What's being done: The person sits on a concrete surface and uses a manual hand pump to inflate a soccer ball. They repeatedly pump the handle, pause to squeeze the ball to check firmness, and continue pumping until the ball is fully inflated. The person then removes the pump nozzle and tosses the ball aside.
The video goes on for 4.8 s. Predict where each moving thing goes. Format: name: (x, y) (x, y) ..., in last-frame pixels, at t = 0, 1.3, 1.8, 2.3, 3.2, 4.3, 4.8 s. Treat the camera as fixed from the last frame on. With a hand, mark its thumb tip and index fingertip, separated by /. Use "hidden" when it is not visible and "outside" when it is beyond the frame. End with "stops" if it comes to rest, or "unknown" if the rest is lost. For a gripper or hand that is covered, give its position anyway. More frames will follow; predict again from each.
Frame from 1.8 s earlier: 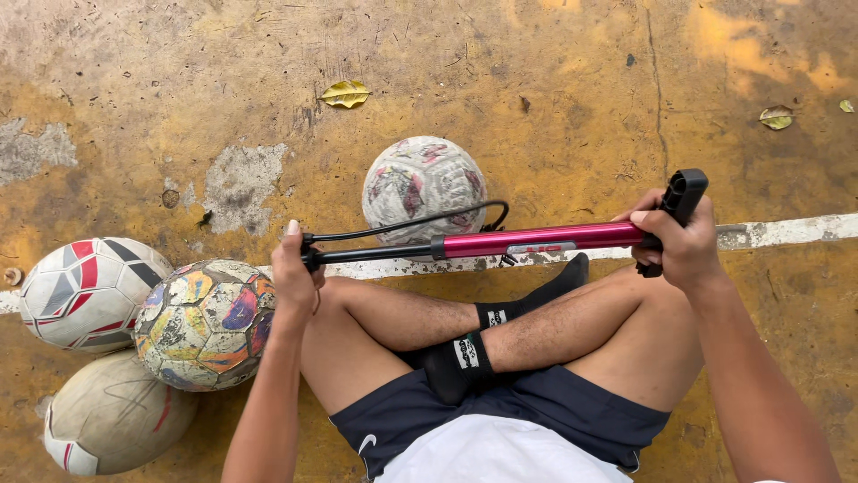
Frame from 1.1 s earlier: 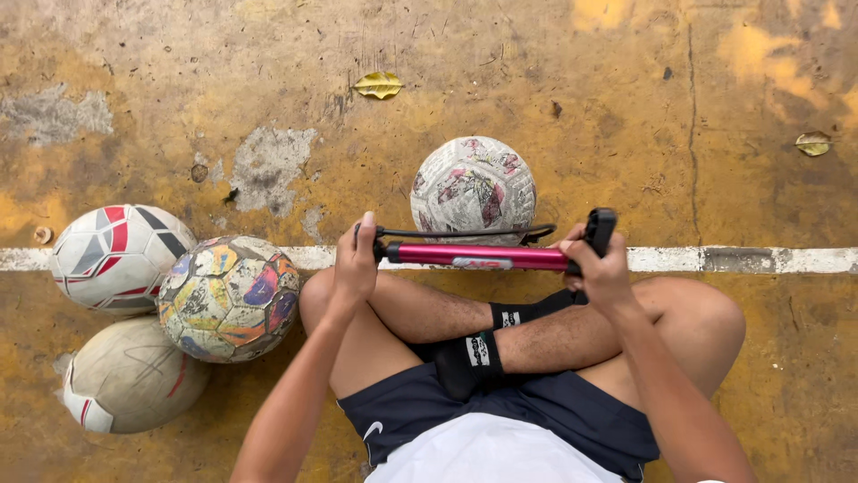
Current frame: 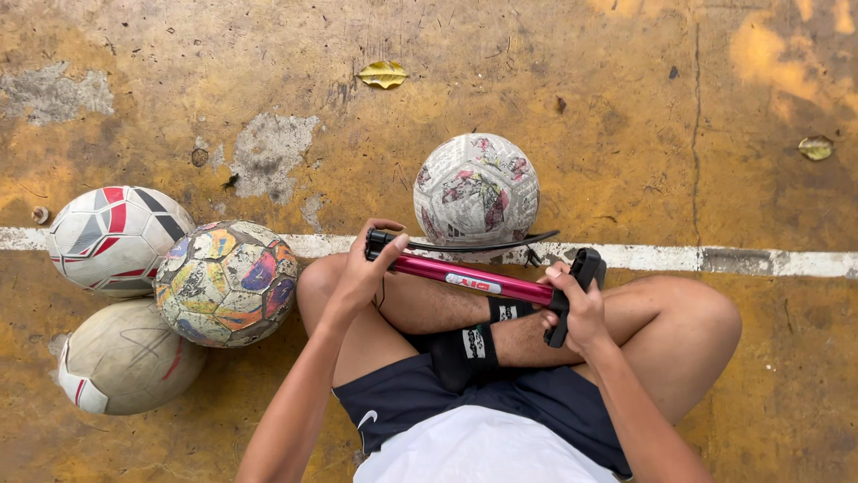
pink and black hand pump with hose: (472, 279) (478, 335) (485, 337) (487, 339) (439, 354) stops
worn white soccer ball with maroon patches: (476, 195) (476, 195) (467, 214) (508, 234) (569, 263) (541, 188) (533, 196)
left hand: (404, 239)/(398, 227) (422, 328)/(412, 299) (437, 326)/(415, 253) (445, 330)/(400, 238) (545, 284)/(546, 201) (502, 234)/(554, 191) (493, 231)/(555, 191)
right hand: (549, 268)/(545, 283) (525, 236)/(533, 218) (524, 233)/(525, 225) (518, 187)/(518, 181) (559, 226)/(579, 217) (535, 211)/(543, 245) (533, 225)/(551, 247)

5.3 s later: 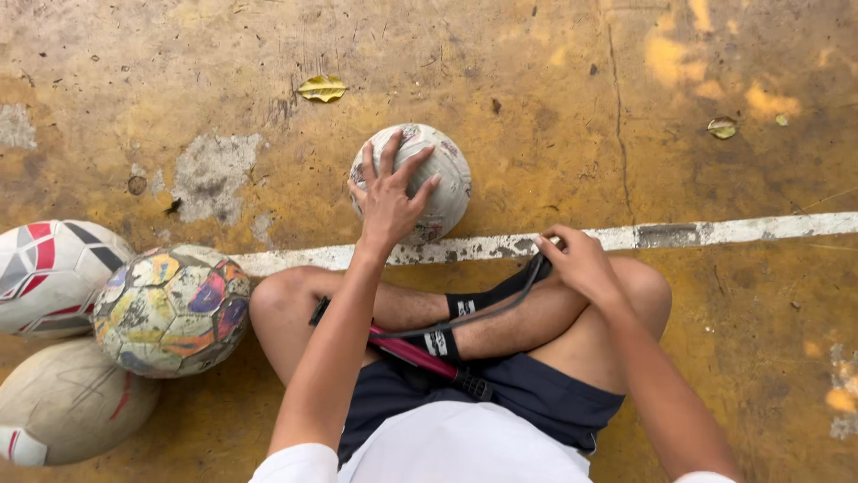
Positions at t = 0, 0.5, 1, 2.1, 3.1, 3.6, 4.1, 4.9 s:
worn white soccer ball with maroon patches: (410, 184) (402, 193) (403, 183) (378, 191) (435, 147) (422, 117) (424, 157) (432, 165)
left hand: (442, 178)/(433, 151) (423, 201)/(373, 144) (390, 177)/(348, 140) (251, 129)/(266, 89) (407, 212)/(349, 119) (383, 194)/(341, 120) (342, 166)/(310, 114) (386, 187)/(351, 112)
right hand: (535, 241)/(535, 238) (445, 188)/(466, 161) (437, 177)/(461, 153) (569, 108)/(563, 92) (484, 203)/(518, 116) (507, 178)/(516, 114) (539, 167)/(513, 150) (498, 170)/(500, 113)

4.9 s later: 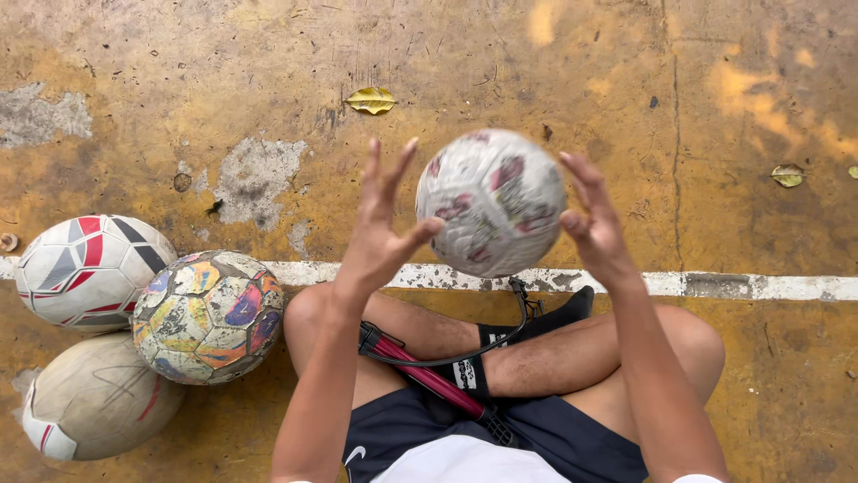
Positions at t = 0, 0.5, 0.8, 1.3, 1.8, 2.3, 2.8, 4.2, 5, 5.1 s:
worn white soccer ball with maroon patches: (491, 203) (539, 125) (486, 190) (471, 197) (466, 204) (465, 195) (480, 278) (480, 162) (482, 218) (482, 235)
left hand: (446, 229)/(414, 143) (484, 233)/(404, 86) (453, 244)/(411, 137) (446, 232)/(407, 143) (463, 218)/(417, 167) (463, 201)/(415, 159) (468, 211)/(439, 252) (410, 173)/(404, 143) (434, 207)/(406, 185) (459, 217)/(421, 193)
right hand: (562, 218)/(566, 152) (608, 219)/(678, 111) (557, 235)/(569, 151) (559, 230)/(568, 153) (474, 219)/(517, 162) (465, 198)/(512, 154) (503, 209)/(508, 233) (584, 195)/(572, 154) (559, 201)/(548, 193) (529, 215)/(535, 195)

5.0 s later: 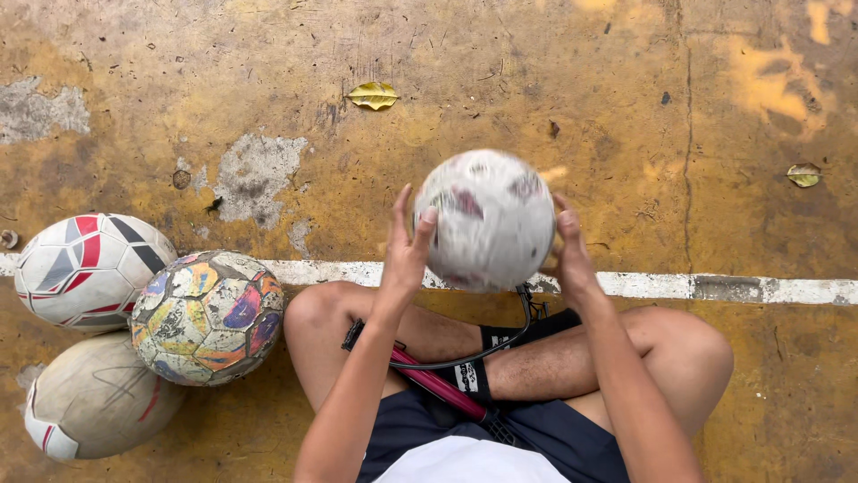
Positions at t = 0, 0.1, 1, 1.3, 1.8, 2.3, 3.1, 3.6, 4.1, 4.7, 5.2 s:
worn white soccer ball with maroon patches: (484, 220) (483, 237) (484, 180) (466, 176) (473, 220) (339, 174) (73, 305) (73, 312) (49, 330) (72, 351) (72, 351)
left hand: (433, 211)/(406, 186) (459, 220)/(421, 194) (450, 202)/(410, 118) (418, 175)/(420, 136) (408, 185)/(398, 192) (163, 284)/(197, 213) outside outside outside (275, 288)/(229, 267) (524, 315)/(513, 291)
right hand: (563, 203)/(552, 193) (532, 218)/(538, 195) (531, 221)/(556, 125) (548, 191)/(542, 158) (497, 166)/(499, 192) (369, 246)/(297, 140) (116, 306)/(70, 268) (110, 325)/(63, 285) (156, 290)/(138, 255) (545, 232)/(544, 216) (545, 289)/(527, 263)

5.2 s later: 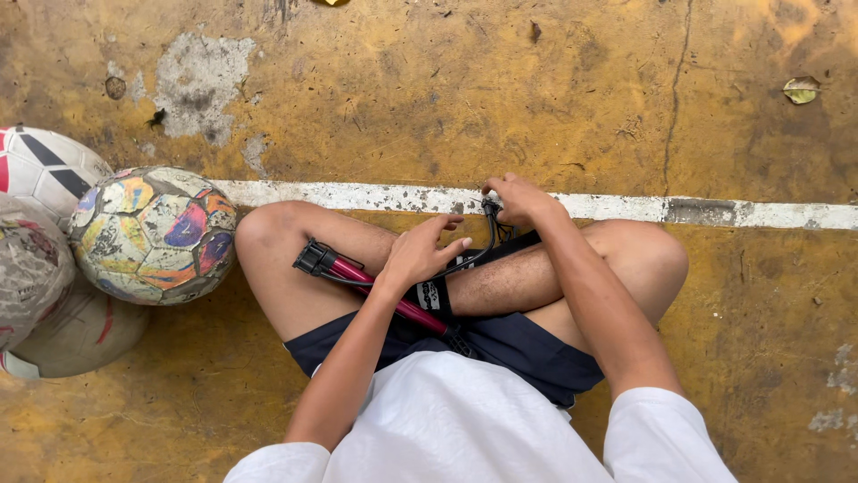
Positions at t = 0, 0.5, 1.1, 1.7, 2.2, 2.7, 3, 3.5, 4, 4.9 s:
pink and black hand pump with hose: (385, 295) (385, 295) (385, 295) (385, 295) (385, 295) (385, 295) (385, 295) (385, 295) (376, 296) (347, 261)
small metal inflation needle: hidden hidden hidden (463, 164) (465, 163) (426, 129) (436, 126) (428, 91) stops
left hand: (469, 241)/(462, 218) (468, 223)/(462, 196) (462, 163)/(461, 156) (461, 165)/(461, 163) (466, 164)/(462, 166) (417, 118)/(416, 120) (436, 118)/(430, 118) (459, 127)/(444, 113) (424, 331)/(444, 321) (409, 291)/(400, 254)
right hand: (502, 218)/(486, 192) (486, 224)/(469, 199) (465, 177)/(455, 144) (480, 172)/(464, 148) (482, 169)/(473, 161) (510, 186)/(501, 180) (499, 205)/(495, 197) (498, 206)/(492, 196) (491, 252)/(484, 257) (439, 238)/(459, 264)

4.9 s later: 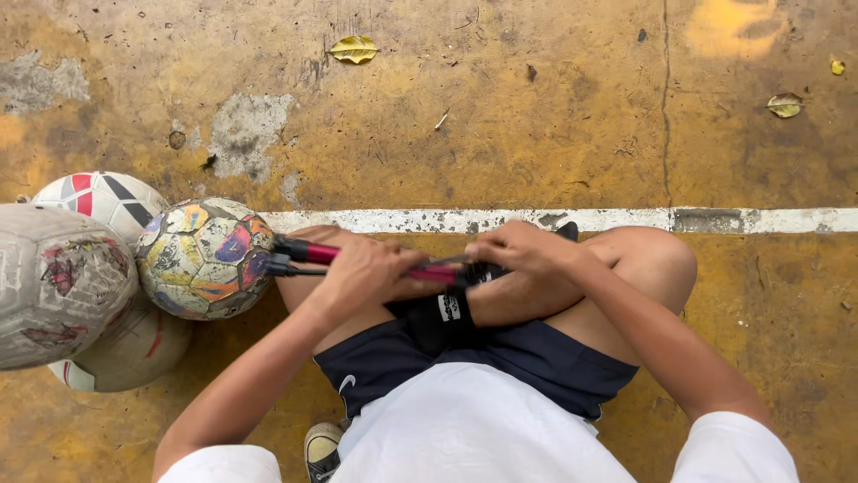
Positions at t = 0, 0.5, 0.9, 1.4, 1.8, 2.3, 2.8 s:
pink and black hand pump with hose: (375, 264) (400, 219) (400, 183) (426, 213) (443, 211) (448, 202) (445, 209)
left hand: (434, 287)/(424, 257) (437, 223)/(421, 208) (389, 167)/(411, 169) (450, 214)/(446, 169) (458, 203)/(473, 176) (464, 187)/(476, 166) (481, 227)/(468, 176)
right hand: (460, 239)/(480, 267) (486, 182)/(504, 173) (525, 171)/(535, 166) (507, 194)/(518, 171) (518, 158)/(526, 125) (523, 137)/(521, 117) (513, 145)/(509, 113)

